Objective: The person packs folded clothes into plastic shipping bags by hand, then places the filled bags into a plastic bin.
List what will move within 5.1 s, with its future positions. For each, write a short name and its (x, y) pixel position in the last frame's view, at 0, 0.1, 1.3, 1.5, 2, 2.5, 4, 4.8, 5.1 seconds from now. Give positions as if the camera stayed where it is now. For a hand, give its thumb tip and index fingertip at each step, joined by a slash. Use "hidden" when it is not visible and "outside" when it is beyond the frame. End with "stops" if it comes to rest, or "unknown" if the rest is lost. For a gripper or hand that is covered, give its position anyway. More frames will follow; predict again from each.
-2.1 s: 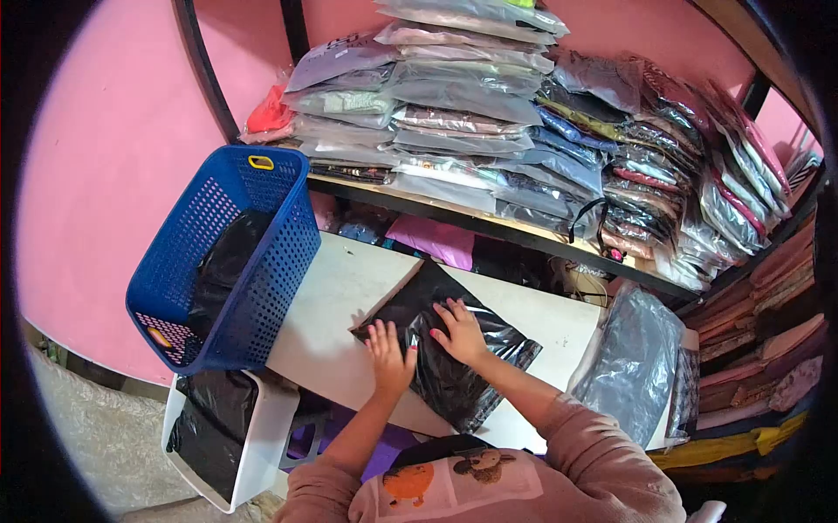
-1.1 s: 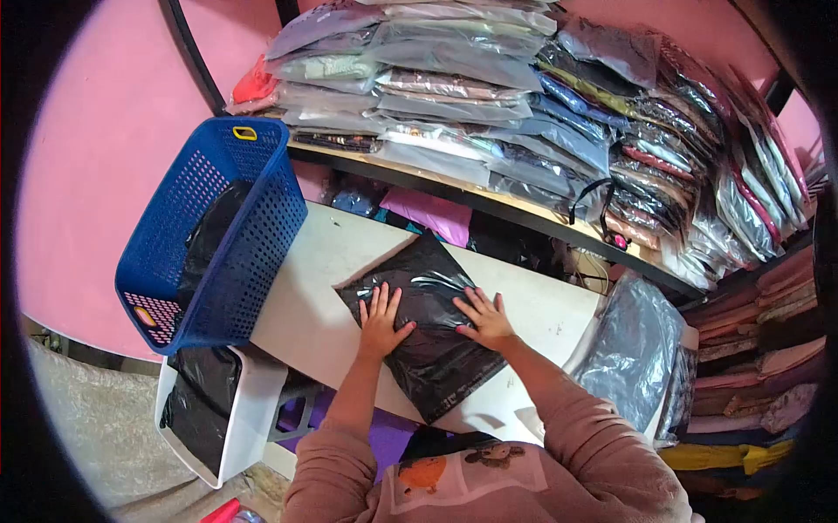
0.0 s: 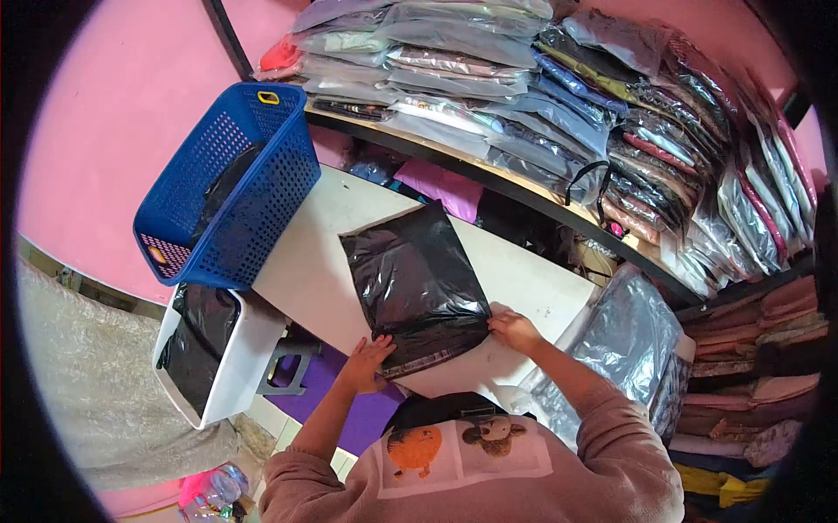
black plastic shipping parcel: (415, 288) (416, 289) (411, 274) (410, 274) (411, 272) (426, 299) (228, 361) (204, 314) (198, 314)
left hand: (384, 382)/(394, 345) (382, 387)/(391, 350) (383, 334)/(377, 313) (392, 339)/(393, 313) (377, 332)/(383, 308) (354, 313)/(356, 299) (194, 382)/(192, 379) (192, 334)/(183, 338) (201, 336)/(176, 327)
right hand: (495, 333)/(490, 326) (493, 336)/(490, 330) (469, 287)/(475, 284) (463, 292)/(470, 280) (469, 308)/(460, 294) (502, 273)/(506, 262) (234, 328)/(229, 315) (204, 312)/(196, 293) (210, 324)/(204, 293)

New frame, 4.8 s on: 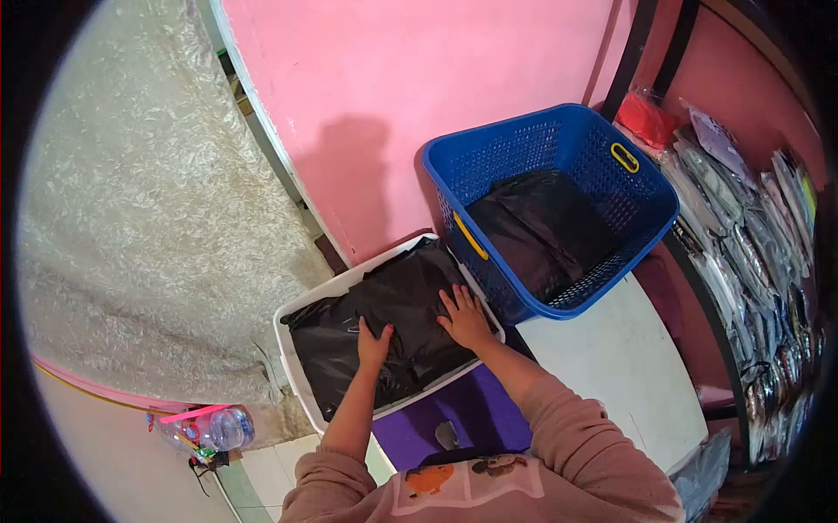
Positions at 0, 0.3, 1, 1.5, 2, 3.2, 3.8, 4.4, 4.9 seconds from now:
left hand: (395, 328)/(361, 317) (421, 343)/(382, 310) (433, 348)/(400, 313) (526, 398)/(530, 363) (614, 417)/(606, 372) (616, 419)/(601, 372) (615, 419)/(604, 373) (610, 420)/(606, 395) (628, 407)/(630, 387)
right hand: (441, 318)/(444, 290) (442, 335)/(451, 295) (450, 351)/(460, 308) (591, 424)/(609, 404) (684, 428)/(696, 415) unknown

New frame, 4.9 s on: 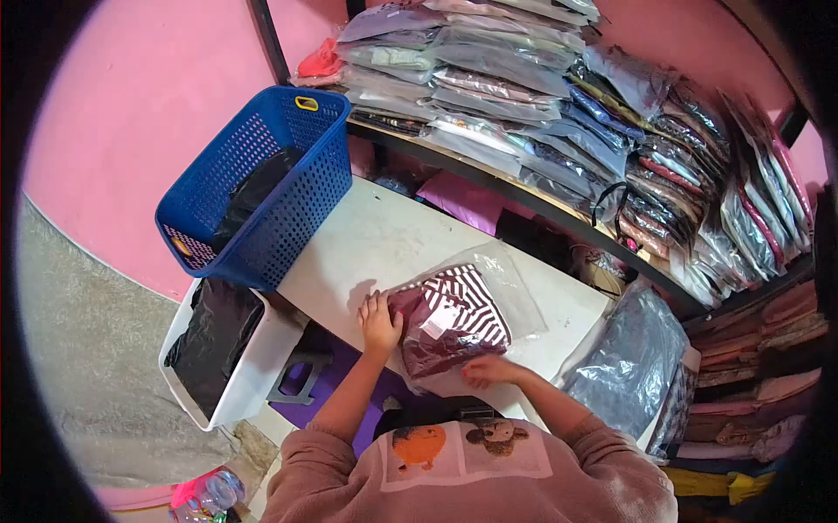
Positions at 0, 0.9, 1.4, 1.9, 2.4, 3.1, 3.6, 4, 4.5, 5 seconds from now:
left hand: (401, 316)/(387, 294) (218, 383)/(212, 376) (233, 392)/(210, 357) (208, 373)/(198, 349) (214, 376)/(197, 349) (214, 376)/(204, 351) (209, 373)/(202, 348) (207, 371)/(198, 345) (197, 362)/(190, 337) (197, 373)/(194, 350)
right hand: (466, 370)/(465, 367) (356, 353)/(356, 338) (238, 367)/(238, 363) (255, 374)/(264, 372) (251, 364)/(254, 355) (257, 373)/(264, 370) (255, 367)/(262, 364) (252, 365)/(259, 363) (232, 358)/(237, 357) (156, 319)/(158, 318)

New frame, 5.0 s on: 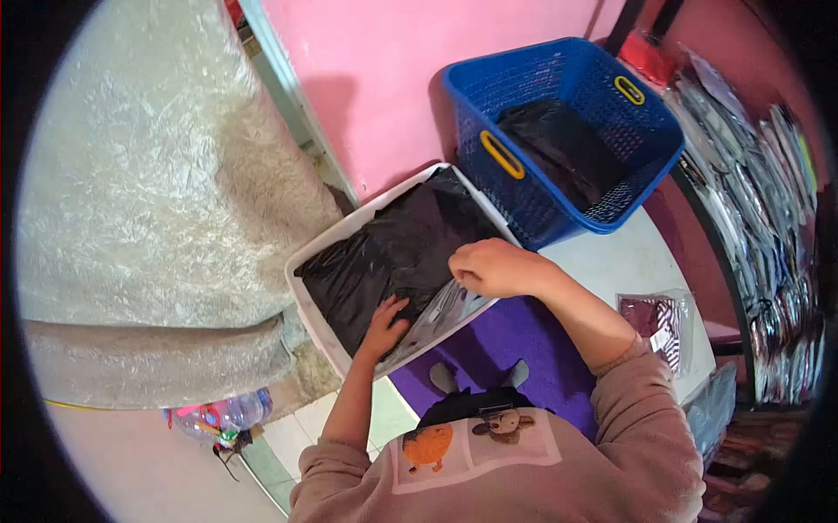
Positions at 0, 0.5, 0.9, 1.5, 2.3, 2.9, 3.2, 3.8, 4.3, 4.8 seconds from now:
clear plastic bag: (443, 311) (617, 325) (583, 330) (440, 292) (439, 297) (474, 284) (460, 286) stops
left hand: (408, 332)/(404, 298) (471, 319)/(473, 309) (422, 324)/(426, 316) (428, 333)/(429, 333) (409, 352)/(414, 348) (395, 356)/(392, 353) (375, 348)/(378, 343) (376, 350)/(372, 337) (373, 344)/(369, 328) (373, 344)/(369, 328)
right hand: (466, 278)/(466, 277) (644, 281)/(640, 276) (616, 300)/(616, 293) (478, 304)/(482, 296) (458, 294)/(460, 286) (451, 322)/(454, 317) (409, 353)/(410, 353) (401, 332)/(398, 327) (395, 334)/(393, 328) (392, 327)/(388, 317)

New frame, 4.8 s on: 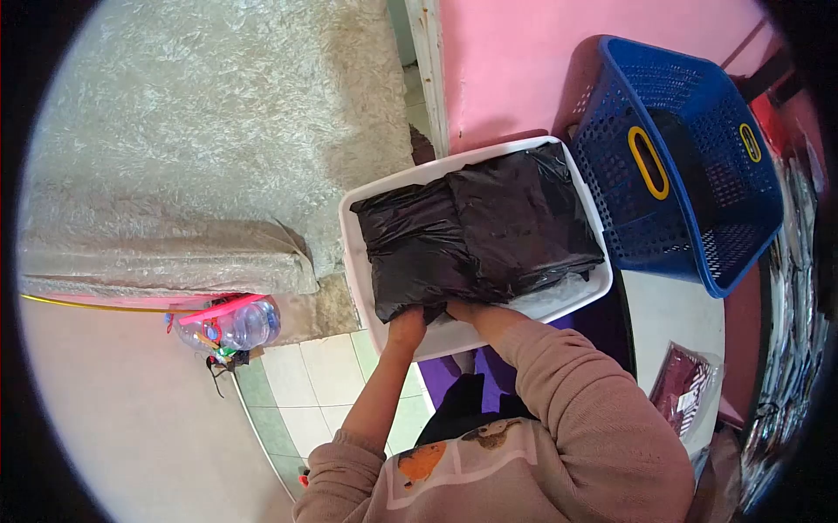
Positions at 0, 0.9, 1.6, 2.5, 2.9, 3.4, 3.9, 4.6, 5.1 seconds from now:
left hand: (418, 315)/(419, 296) (419, 313)/(420, 299) (420, 318)/(422, 300) (435, 336)/(438, 316) (424, 325)/(427, 299) (424, 313)/(425, 294) (423, 312)/(422, 296) (423, 305)/(424, 287) (424, 307)/(430, 292)
right hand: (443, 300)/(441, 287) (447, 303)/(445, 287) (440, 305)/(440, 292) (447, 308)/(442, 298) (440, 312)/(436, 302) (434, 307)/(430, 299) (433, 311)/(431, 307) (444, 317)/(445, 314) (467, 326)/(463, 325)

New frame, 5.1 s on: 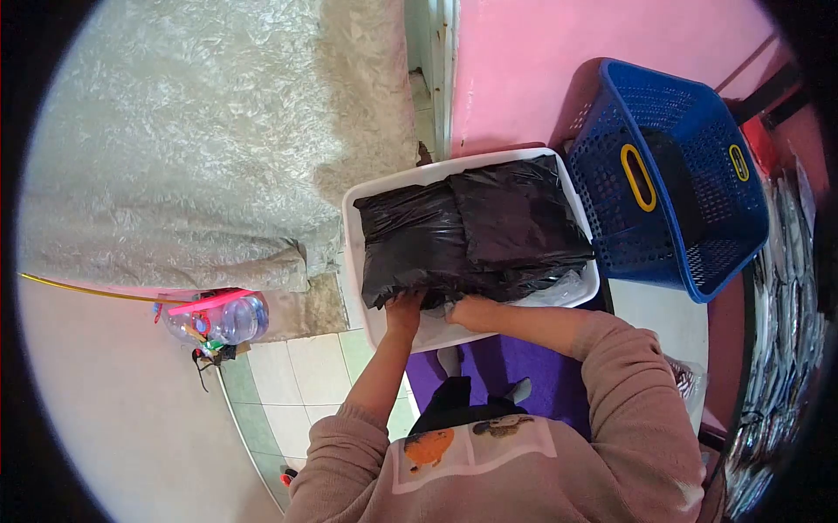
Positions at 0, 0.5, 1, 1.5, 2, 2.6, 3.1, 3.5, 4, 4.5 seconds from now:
clear plastic bag: (557, 290) (557, 290) (557, 290) (557, 290) (557, 290) (543, 329) (565, 288) hidden hidden hidden
frosted JEANS plastic bag: (440, 320) (439, 330) (449, 328) (457, 341) (488, 330) (498, 336) (453, 316) (548, 335) (488, 287) (545, 308)
stack of black plastic bags: (412, 239) (414, 250) (417, 251) (416, 251) (439, 268) stops
left hand: (416, 303)/(423, 288) (425, 310)/(427, 290) (436, 317)/(432, 293) (434, 314)/(432, 294) (446, 351)/(446, 319) (432, 343)/(433, 333) (321, 370)/(307, 352) (447, 343)/(443, 319) (368, 264)/(366, 265) (399, 273)/(377, 266)
right hand: (458, 321)/(454, 321) (450, 323)/(447, 318) (466, 326)/(464, 324) (483, 330)/(478, 328) (510, 294)/(510, 277) (539, 315)/(538, 308) (499, 313)/(503, 301) (579, 315)/(581, 274) (572, 296)/(588, 283) (633, 317)/(634, 316)

